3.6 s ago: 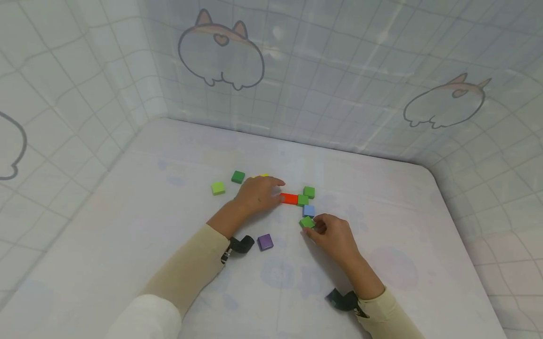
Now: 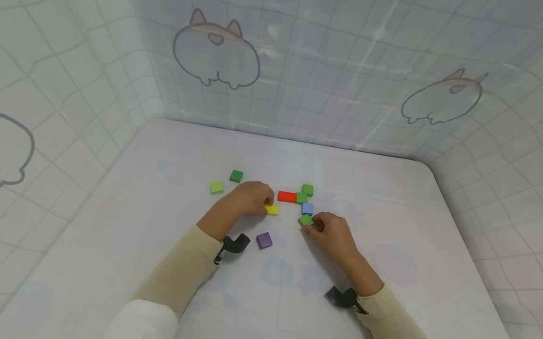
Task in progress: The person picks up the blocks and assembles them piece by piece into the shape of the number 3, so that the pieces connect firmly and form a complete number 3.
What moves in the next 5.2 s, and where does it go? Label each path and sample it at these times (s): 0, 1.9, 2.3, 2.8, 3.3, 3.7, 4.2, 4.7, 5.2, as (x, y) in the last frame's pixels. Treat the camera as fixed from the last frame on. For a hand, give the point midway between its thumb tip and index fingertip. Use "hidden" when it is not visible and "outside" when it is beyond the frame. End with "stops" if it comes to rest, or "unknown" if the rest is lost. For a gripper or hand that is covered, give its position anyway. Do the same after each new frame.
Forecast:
yellow rectangular block: (271, 209) (285, 224) (288, 225) (291, 226) stops
left hand: (259, 212) (275, 228) (279, 229) (281, 228) stops

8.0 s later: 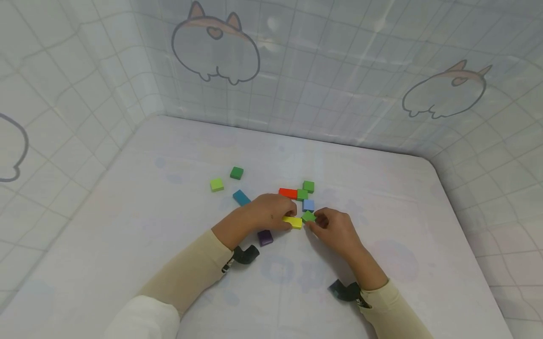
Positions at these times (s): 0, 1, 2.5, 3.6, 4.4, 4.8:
purple square block: (266, 237) (266, 237) (265, 234) (268, 221) (270, 219) (272, 219)
left hand: (284, 226) (257, 198) (259, 239) (263, 223) (266, 222) (268, 223)
right hand: (304, 223) (304, 221) (292, 228) stops

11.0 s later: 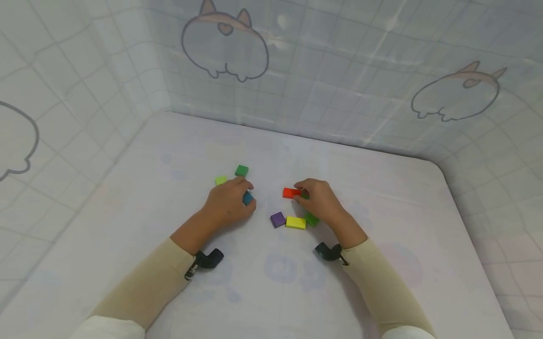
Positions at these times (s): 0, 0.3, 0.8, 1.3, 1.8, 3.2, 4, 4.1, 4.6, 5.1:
teal rectangular block: (247, 198) (246, 197) (247, 197) (250, 195) (249, 195) (263, 186) (272, 177) (274, 177) (281, 174) (285, 173)
left hand: (245, 196) (242, 195) (241, 196) (244, 198) (244, 199) (251, 189) (261, 181) (262, 180) (269, 177) (273, 173)

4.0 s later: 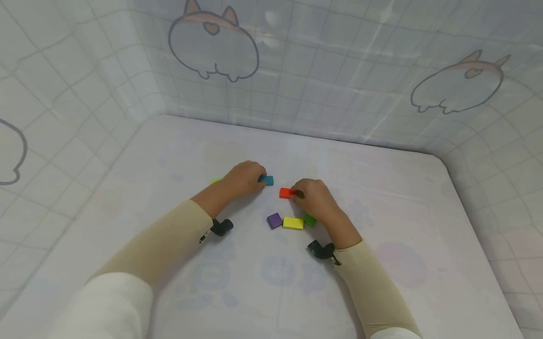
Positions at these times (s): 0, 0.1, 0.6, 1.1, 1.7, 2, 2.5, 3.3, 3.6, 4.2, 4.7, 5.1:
teal rectangular block: (266, 180) (269, 179) (276, 176) (280, 175) (280, 175) (280, 175) (280, 175) (280, 175) (280, 175) (280, 175) hidden hidden
dark green square block: (236, 172) (236, 172) (236, 172) (236, 172) (236, 172) (235, 172) (238, 175) (264, 168) (272, 168) (285, 167) (293, 170) hidden
left hand: (256, 183) (258, 182) (264, 179) (269, 174) (236, 159) (226, 166) (228, 176) (257, 170) (264, 171) (277, 170) (285, 172) unknown

